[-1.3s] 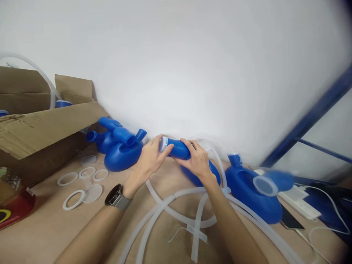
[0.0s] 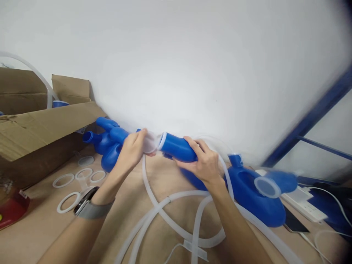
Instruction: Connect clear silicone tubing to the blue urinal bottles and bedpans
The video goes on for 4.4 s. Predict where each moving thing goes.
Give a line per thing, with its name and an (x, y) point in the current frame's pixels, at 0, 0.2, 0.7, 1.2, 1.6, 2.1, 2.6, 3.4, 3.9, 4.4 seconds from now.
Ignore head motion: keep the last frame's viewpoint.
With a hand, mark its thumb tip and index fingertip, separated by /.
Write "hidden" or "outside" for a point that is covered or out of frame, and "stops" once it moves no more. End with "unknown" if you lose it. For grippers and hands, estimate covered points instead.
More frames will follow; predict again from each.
blue urinal funnel cup: (179, 147) (182, 145) (181, 148) (177, 151) (177, 153) (184, 150) (166, 155) (158, 135) (161, 140) (158, 139)
translucent round lid: (150, 143) (144, 140) (112, 156) (106, 167) (101, 177) (92, 193) stops
white silicone ring: (163, 142) (166, 138) (165, 144) (161, 149) (159, 150) (99, 157) hidden hidden hidden hidden
left hand: (149, 128)/(154, 140) (155, 136)/(153, 136) (120, 154)/(119, 151) unknown
right hand: (175, 155)/(183, 137) (177, 153)/(185, 134) (177, 156)/(184, 135) (174, 160)/(178, 139) (174, 161)/(177, 139) (184, 158)/(184, 138) (168, 162)/(170, 139) (188, 147)/(195, 158) (195, 148)/(186, 157) (203, 135)/(191, 137)

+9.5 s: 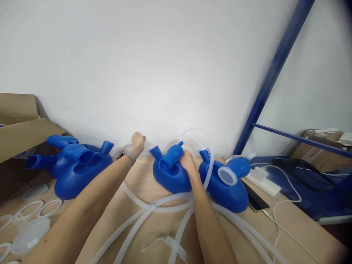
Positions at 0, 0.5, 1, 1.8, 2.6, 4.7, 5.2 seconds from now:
blue urinal funnel cup: (173, 155) (173, 155) (173, 160) (171, 162) (166, 163) stops
blue urinal bottle: (171, 174) (172, 175) (170, 179) (169, 181) stops
clear silicone tube with cap: (135, 199) (131, 201) (131, 201) (131, 201) (132, 201) (160, 208) (163, 197)
white silicone ring: hidden (151, 149) (147, 156) (47, 208) outside stops
left hand: (151, 131)/(148, 130) (157, 147)/(150, 153) (155, 151)/(143, 156) (51, 205)/(26, 225) (130, 183)/(125, 178) (108, 234)/(125, 227) (111, 233)/(127, 205)
right hand: (174, 153)/(176, 154) (173, 152)/(175, 155) (172, 155)/(175, 159) (173, 155)/(176, 158) (178, 146)/(179, 142) unknown

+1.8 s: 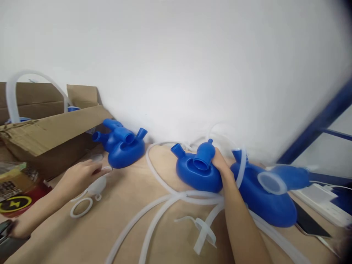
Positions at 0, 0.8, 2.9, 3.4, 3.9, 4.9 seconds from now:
clear silicone tube with cap: (201, 194) (201, 194) (201, 194) (203, 194) (186, 176) (183, 163)
clear silicone tube with cap: (162, 182) (160, 182) (187, 195) (188, 186) (163, 164) (166, 159)
white silicone ring: (105, 170) (79, 191) stops
left hand: (109, 169)/(95, 177) (159, 167)/(154, 162) (143, 201)/(155, 201) (144, 201)/(156, 184) (140, 176)/(143, 170) unknown
right hand: (202, 149)/(204, 154) (209, 141)/(209, 138) unknown

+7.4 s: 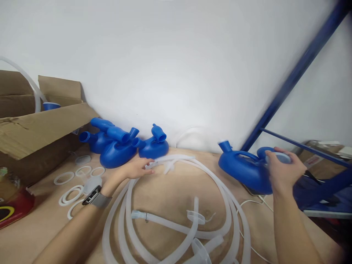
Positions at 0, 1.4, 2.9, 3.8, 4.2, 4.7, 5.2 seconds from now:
blue urinal funnel cup: (269, 155) (210, 151) (200, 156) stops
blue urinal bottle: (246, 171) (202, 194) (196, 191) stops
clear silicone tube with cap: (171, 157) (161, 161) stops
clear silicone tube with cap: (195, 128) (136, 142) (107, 159) (102, 235) stops
translucent round lid: (281, 158) (224, 160) (203, 163) stops
white silicone ring: hidden hidden (171, 161) (171, 161) (174, 160) (173, 158) (111, 159)
left hand: (155, 170)/(155, 161) (192, 185)/(187, 160) (163, 139)/(166, 146) (181, 179)/(182, 178) (179, 160)/(171, 164) (180, 156)/(166, 163) (113, 166)/(115, 172)
right hand: (267, 151)/(273, 148) (216, 152)/(215, 145) (195, 162)/(196, 158) stops

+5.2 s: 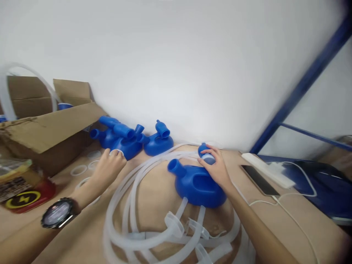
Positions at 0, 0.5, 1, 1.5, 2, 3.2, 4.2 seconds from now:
blue urinal funnel cup: (206, 153) (208, 151) (211, 162) (201, 168) (191, 168) (197, 164) (196, 169)
clear silicone tube with cap: (109, 220) (109, 220) (114, 237) (116, 228) stops
translucent round lid: (208, 159) (210, 159) (198, 192) (179, 164) (173, 160) (105, 168) (105, 168)
white silicone ring: (116, 153) (84, 183) stops
white silicone ring: hidden hidden hidden hidden hidden (179, 156) (101, 169)
left hand: (119, 160)/(121, 166) (139, 162)/(141, 166) (197, 183)/(201, 164) (185, 184)/(191, 150) (175, 151)/(176, 163) (125, 152)/(121, 154) unknown
right hand: (199, 158)/(201, 154) (200, 155)/(205, 150) (189, 188)/(191, 178) (196, 173)/(194, 155) (188, 173)/(188, 158) (195, 166)/(196, 151) (193, 176)/(199, 155)

